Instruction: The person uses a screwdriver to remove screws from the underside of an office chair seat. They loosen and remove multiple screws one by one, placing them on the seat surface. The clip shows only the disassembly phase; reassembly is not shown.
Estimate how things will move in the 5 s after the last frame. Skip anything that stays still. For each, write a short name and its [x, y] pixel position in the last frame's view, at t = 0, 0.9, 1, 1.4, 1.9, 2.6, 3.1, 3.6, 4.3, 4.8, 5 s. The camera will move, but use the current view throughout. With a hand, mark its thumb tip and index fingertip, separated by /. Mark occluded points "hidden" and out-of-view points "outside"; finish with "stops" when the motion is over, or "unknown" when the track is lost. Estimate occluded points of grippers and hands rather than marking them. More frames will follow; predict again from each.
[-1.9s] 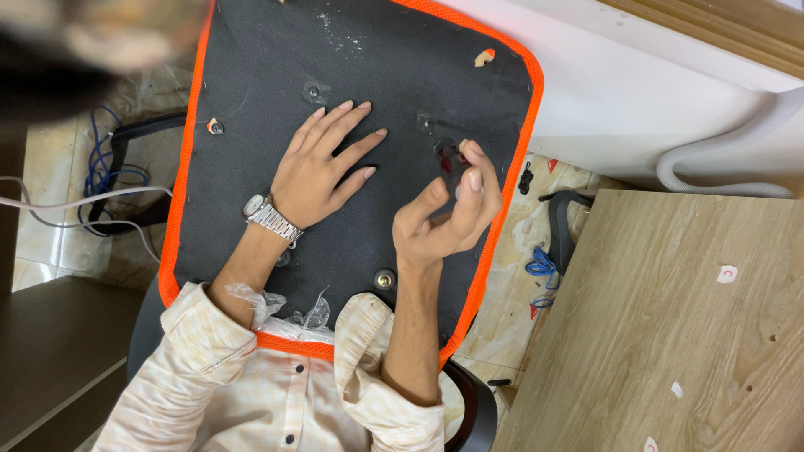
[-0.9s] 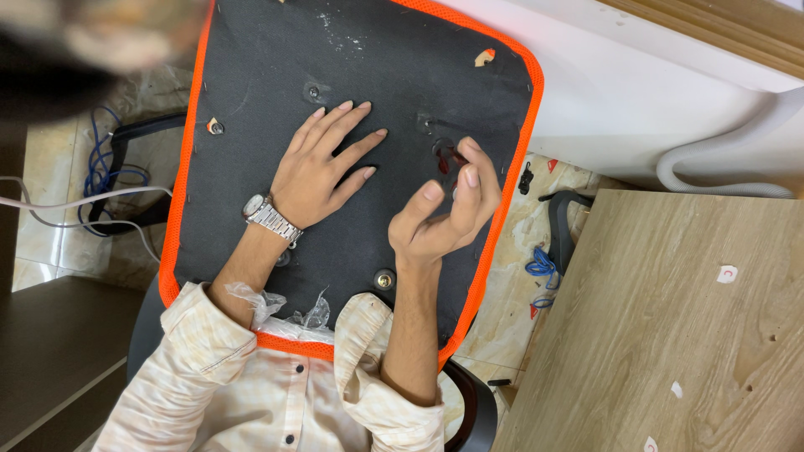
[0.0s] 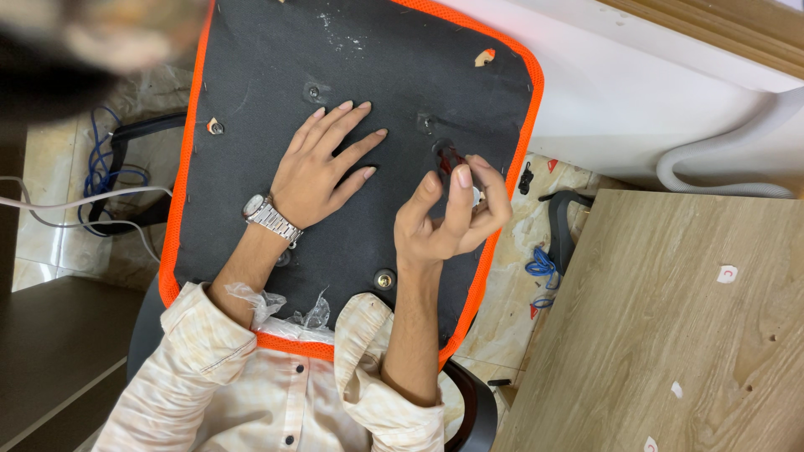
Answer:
black and red screwdriver: [451, 161] [462, 151] [458, 150] [487, 209] [468, 186] [417, 164] [307, 112] [308, 117] [288, 100] [276, 78] [266, 78]
right hand: [440, 175]/[471, 164] [444, 153]/[503, 142] [437, 149]/[497, 141] [473, 204]/[556, 244] [451, 180]/[530, 204] [402, 160]/[461, 178] [303, 103]/[297, 90] [298, 106]/[315, 93] [271, 91]/[259, 81] [271, 86]/[240, 57] [261, 89]/[230, 58]

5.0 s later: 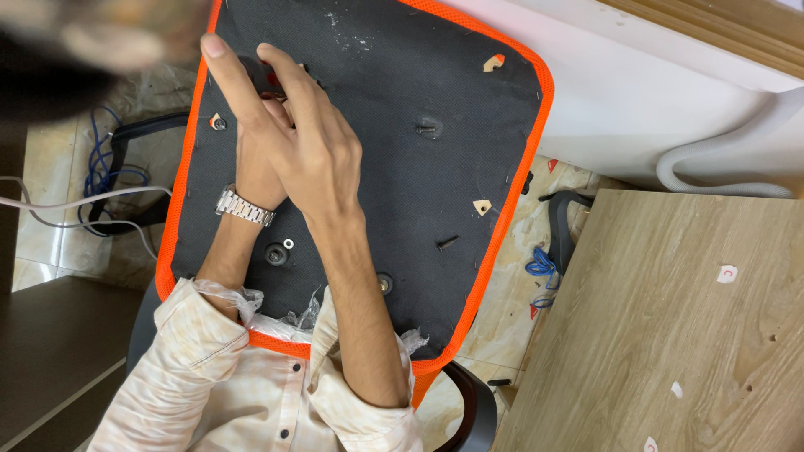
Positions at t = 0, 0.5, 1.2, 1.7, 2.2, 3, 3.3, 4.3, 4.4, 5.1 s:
black and red screwdriver: [265, 78] [255, 65] [285, 96] [291, 99] [310, 65] [313, 119] [271, 119] [308, 124] [302, 121] [287, 118]
left hand: [314, 121]/[302, 124] [316, 118]/[306, 89] [314, 121]/[288, 74] [321, 135]/[300, 75] [307, 137]/[294, 80] [314, 132]/[291, 74] [303, 119]/[290, 68] [305, 124]/[291, 71] [309, 127]/[291, 73] [318, 130]/[290, 71]
right hand: [261, 89]/[229, 58] [264, 77]/[218, 32] [272, 84]/[255, 60] [274, 80]/[288, 58] [283, 70]/[283, 38] [286, 110]/[286, 103] [261, 122]/[231, 111] [279, 111]/[279, 109] [275, 108]/[274, 102] [267, 119]/[254, 104]

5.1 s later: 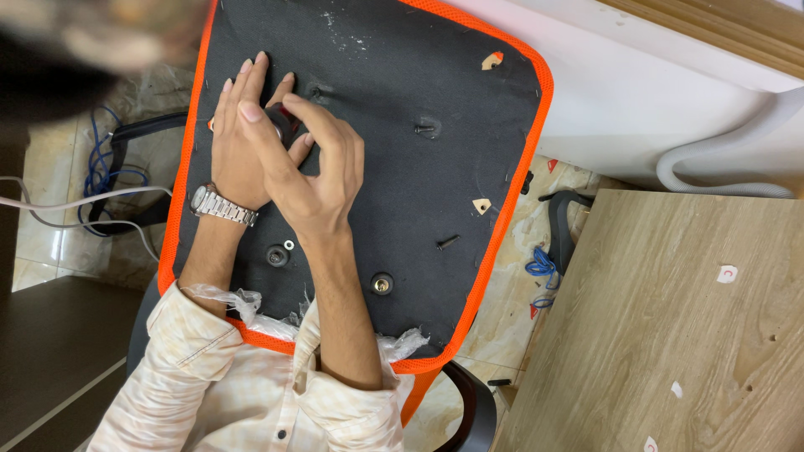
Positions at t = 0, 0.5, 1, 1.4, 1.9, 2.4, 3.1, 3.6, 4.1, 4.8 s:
black and red screwdriver: [283, 122] [282, 125] [301, 122] [309, 124] [342, 126] [306, 125] [312, 131] [317, 135] [319, 137] [327, 135]
left hand: [315, 134]/[287, 75] [315, 131]/[290, 75] [314, 128]/[293, 76] [309, 127]/[297, 76] [331, 136]/[314, 79] [333, 135]/[313, 80] [331, 133]/[315, 78] [329, 133]/[316, 77] [321, 125]/[317, 77] [320, 128]/[315, 78]
right hand: [263, 123]/[250, 109] [265, 112]/[248, 103] [276, 117]/[267, 100] [289, 111]/[280, 101] [319, 124]/[322, 105] [288, 127]/[275, 113] [287, 122]/[286, 114] [293, 131]/[287, 113] [293, 136]/[287, 116] [299, 131]/[299, 108]

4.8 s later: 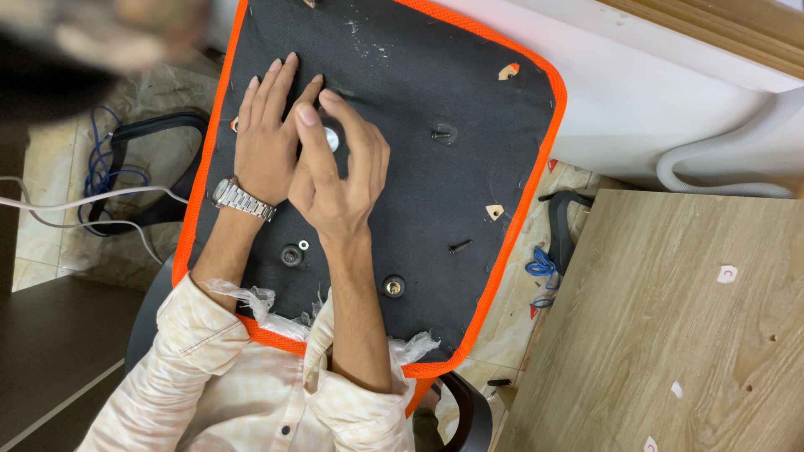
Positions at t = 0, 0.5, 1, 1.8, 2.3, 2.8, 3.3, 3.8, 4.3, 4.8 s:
black and red screwdriver: [330, 133] [333, 118] [351, 124] [328, 83] [286, 27] [285, 38] [284, 47] [306, 38] [296, 35] [323, 40]
left hand: [322, 126]/[318, 76] [332, 119]/[321, 76] [335, 128]/[331, 85] [325, 121]/[323, 83] [338, 108]/[325, 64] [328, 120]/[306, 73] [329, 117]/[313, 75] [327, 120]/[300, 66] [327, 120]/[303, 69] [330, 127]/[307, 72]
right hand: [303, 129]/[303, 106] [307, 118]/[309, 91] [331, 128]/[340, 104] [309, 93]/[309, 60] [279, 61]/outside [277, 62]/[253, 9] [273, 66]/[250, 20] [287, 64]/[273, 11] [279, 65]/[264, 20] [297, 55]/[301, 14]

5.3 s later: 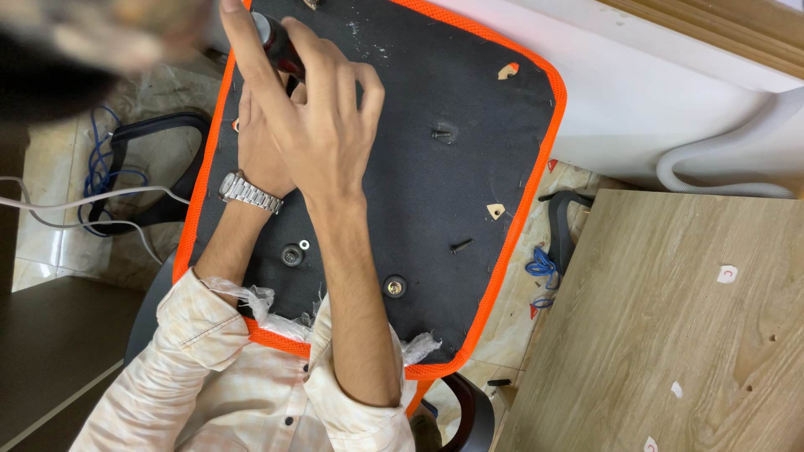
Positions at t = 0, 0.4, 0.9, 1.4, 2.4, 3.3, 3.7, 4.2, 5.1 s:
black and red screwdriver: [279, 45] [274, 53] [284, 41] [295, 43] [330, 1] [230, 111] [278, 85] [237, 10] [264, 46]
black chair seat with orange trim: [372, 178] [372, 178] [371, 178] [372, 176] [342, 244] [353, 232] [355, 227] [363, 179] [356, 193]
left hand: [332, 120]/[319, 80] [333, 123]/[320, 80] [332, 117]/[317, 74] [330, 115]/[315, 64] [345, 176]/[323, 110] [325, 155]/[333, 108] [326, 148]/[329, 106] [324, 86]/[322, 61] [226, 43]/[216, 53]
right hand: [269, 64]/[240, 17] [270, 64]/[226, 18] [268, 54]/[236, 11] [274, 60]/[255, 12] [293, 27]/outside [259, 118]/[190, 95] [273, 113]/[230, 68] [253, 39]/outside [247, 82]/[219, 32]

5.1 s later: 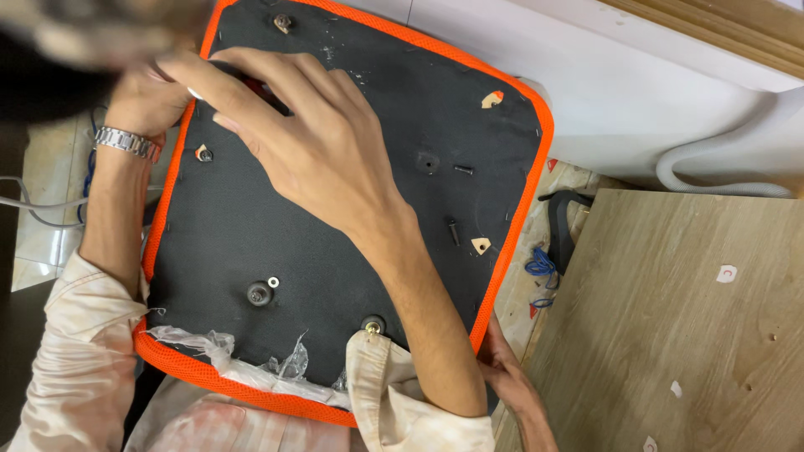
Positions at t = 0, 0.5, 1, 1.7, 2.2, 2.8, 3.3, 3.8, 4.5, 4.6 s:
black and red screwdriver: [245, 84] [267, 92] [264, 48] [264, 99] [258, 96] [253, 95] [261, 98] [240, 101] [289, 93] [292, 86]
black chair seat with orange trim: [345, 211] [347, 188] stops
left hand: [213, 71]/[202, 81] [226, 65]/[197, 55] [285, 116]/[282, 88] [299, 131]/[296, 86] [292, 127]/[287, 104] [292, 124]/[281, 97] [296, 126]/[289, 99] [291, 120]/[293, 81] stops
right hand: [230, 117]/[201, 75] [274, 111]/[245, 59] [265, 80]/[222, 32] [259, 90]/[214, 77] [256, 100]/[199, 77] [261, 111]/[205, 89] [265, 115]/[216, 89] [250, 111]/[193, 91] [285, 93]/[250, 73] [285, 96]/[255, 69]

